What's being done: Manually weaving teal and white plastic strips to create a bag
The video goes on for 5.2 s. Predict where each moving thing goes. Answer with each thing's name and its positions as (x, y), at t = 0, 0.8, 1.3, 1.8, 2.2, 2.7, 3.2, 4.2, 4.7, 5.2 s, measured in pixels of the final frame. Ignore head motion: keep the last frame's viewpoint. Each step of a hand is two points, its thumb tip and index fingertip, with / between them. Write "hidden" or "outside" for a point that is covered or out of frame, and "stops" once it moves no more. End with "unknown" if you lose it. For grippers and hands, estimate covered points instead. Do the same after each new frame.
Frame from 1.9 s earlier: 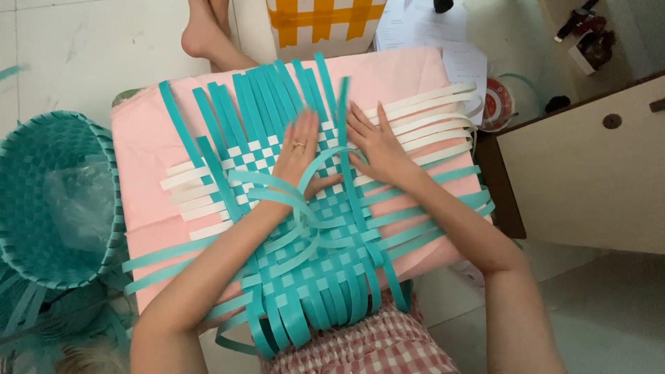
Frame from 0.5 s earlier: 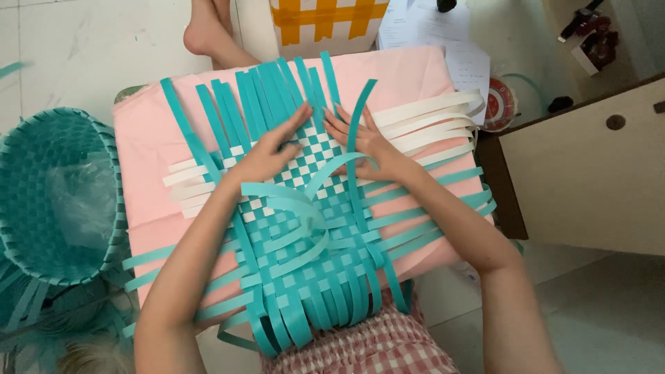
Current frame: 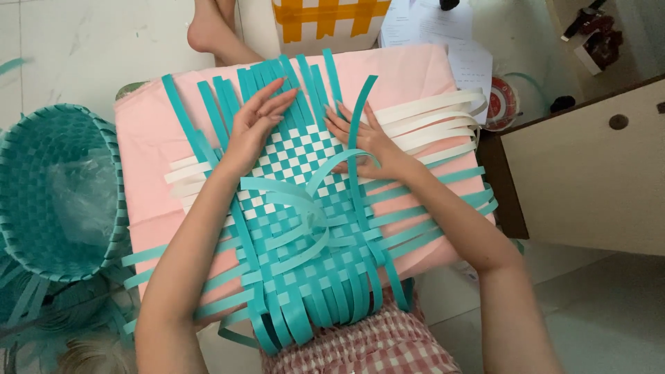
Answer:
left hand: (275, 119)/(279, 77) (370, 142)/(356, 97) (361, 154)/(354, 107) (305, 177)/(305, 128) (299, 162)/(322, 137) (310, 179)/(328, 152) (327, 169)/(343, 141) (339, 181)/(346, 150) (333, 189)/(340, 153) (352, 174)/(353, 134)
right hand: (328, 174)/(321, 121) (361, 122)/(352, 83) (364, 120)/(352, 93) (329, 145)/(322, 108) (331, 142)/(324, 108) (332, 140)/(327, 107) (343, 130)/(330, 106) (347, 131)/(333, 113) (344, 129)/(338, 99) (362, 119)/(352, 92)

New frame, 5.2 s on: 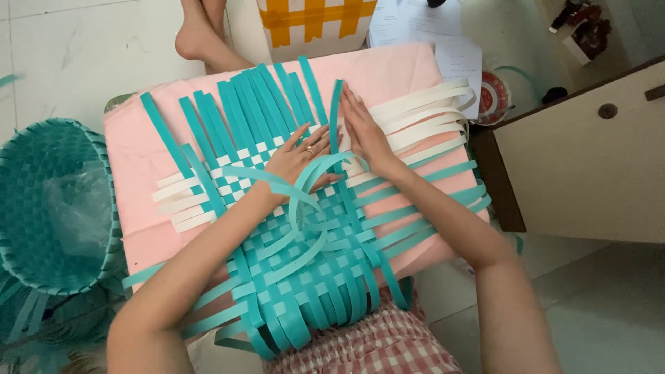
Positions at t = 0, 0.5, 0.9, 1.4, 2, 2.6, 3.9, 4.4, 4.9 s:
left hand: (340, 176)/(340, 135) (344, 172)/(344, 122) (335, 129)/(336, 97) (349, 174)/(325, 107) (275, 154)/(253, 97) (295, 214)/(312, 186) (283, 180)/(263, 130) (289, 178)/(262, 130) (322, 159)/(317, 118)
right hand: (349, 120)/(337, 93) (343, 126)/(338, 90) (349, 118)/(337, 90) (343, 128)/(330, 104) (337, 153)/(319, 128) (334, 155)/(316, 128) (336, 156)/(319, 129) (337, 155)/(327, 117) (334, 134)/(328, 111)

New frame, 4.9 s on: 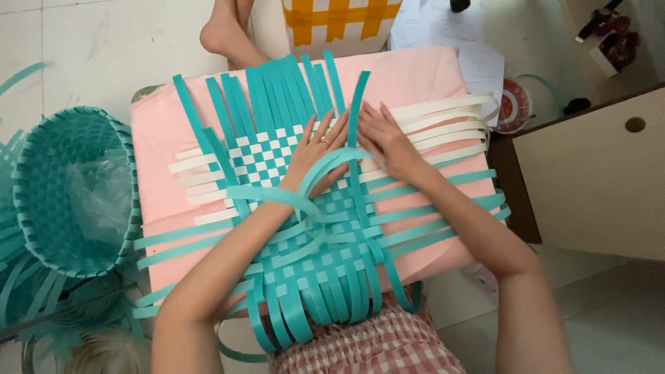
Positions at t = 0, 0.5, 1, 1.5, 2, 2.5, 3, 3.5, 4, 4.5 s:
left hand: (341, 158)/(339, 118) (359, 159)/(353, 121) (360, 160)/(353, 121) (362, 162)/(351, 121) (353, 161)/(354, 120) (351, 163)/(351, 140) (349, 164)/(353, 127) (353, 162)/(351, 140) (355, 157)/(354, 118) (353, 154)/(352, 118)
right hand: (355, 134)/(350, 112) (329, 86)/(328, 63) (324, 83)/(319, 61) (322, 75)/(328, 70) (317, 59)/(323, 62) (316, 55)/(320, 56) (321, 72)/(325, 69) (317, 68)/(324, 67) (389, 129)/(390, 157) (367, 250)/(385, 252)

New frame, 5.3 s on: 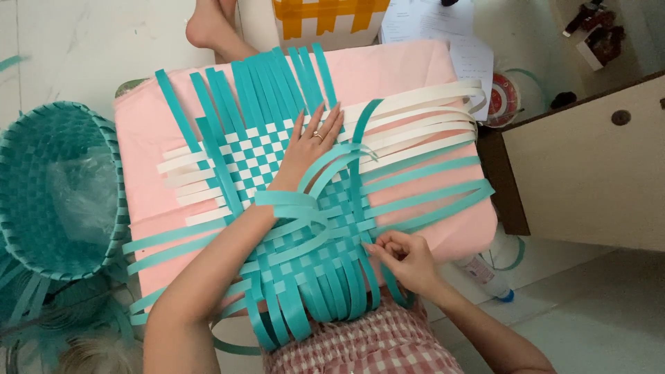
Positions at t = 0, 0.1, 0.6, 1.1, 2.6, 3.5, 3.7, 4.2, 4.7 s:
teal and white woven strip panel: (295, 203) (295, 203) (294, 210) (293, 197) (292, 198) (286, 194) (288, 192) stops
left hand: (334, 129)/(350, 109) (331, 128)/(351, 109) (352, 163)/(348, 126) (350, 154)/(345, 113) (344, 143)/(337, 112) (340, 140)/(337, 102) (336, 146)/(334, 107) (342, 135)/(341, 100) (318, 109)/(335, 93)
right hand: (370, 247)/(378, 255) (370, 245)/(377, 253) (408, 147)/(405, 158) (369, 48)/(368, 47) (293, 44)/(301, 40) (356, 123)/(357, 117) (369, 233)/(375, 225) (360, 239)/(370, 228) (303, 267)/(306, 257)

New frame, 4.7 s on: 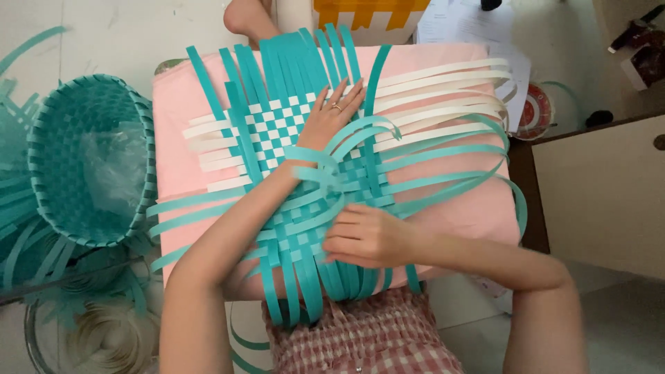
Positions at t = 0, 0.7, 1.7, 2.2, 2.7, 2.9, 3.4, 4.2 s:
left hand: (350, 103)/(368, 88) (365, 139)/(368, 102) (359, 206)/(365, 141) (251, 229)/(213, 160) (283, 263)/(253, 183) (279, 264)/(251, 184) (273, 273)/(244, 174) (271, 272)/(244, 179)
right hand: (323, 255)/(326, 246) (384, 160)/(380, 142) (359, 161)/(370, 160) (426, 147)/(434, 149) (242, 185)/(292, 169) (251, 211)/(258, 177) (244, 175)/(267, 175) (239, 172)/(266, 172)

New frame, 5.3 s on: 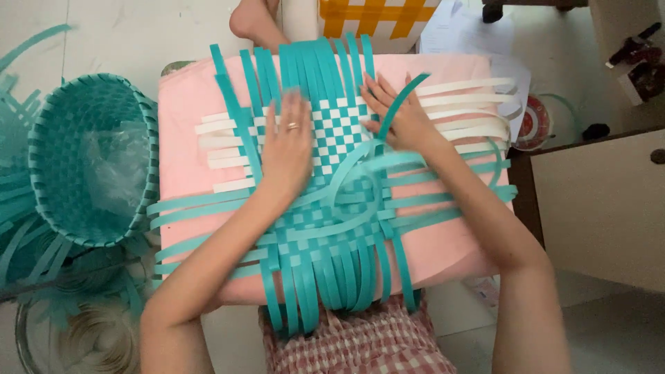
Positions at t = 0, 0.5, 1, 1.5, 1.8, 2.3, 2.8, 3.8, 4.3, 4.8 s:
left hand: (308, 133)/(305, 101) (364, 146)/(352, 99) (364, 148)/(355, 101) (367, 147)/(354, 98) (368, 143)/(360, 96) (368, 145)/(359, 101) (368, 145)/(356, 100) (363, 146)/(354, 98) (359, 134)/(351, 92) (351, 129)/(354, 91)
right hand: (364, 124)/(361, 89) (359, 84)/(361, 71) (345, 76)/(356, 74) (364, 123)/(373, 78) (366, 130)/(367, 99) (343, 69)/(354, 56) (364, 89)/(361, 97) (358, 99)/(360, 83) (357, 113)/(355, 79) (356, 117)/(356, 91)

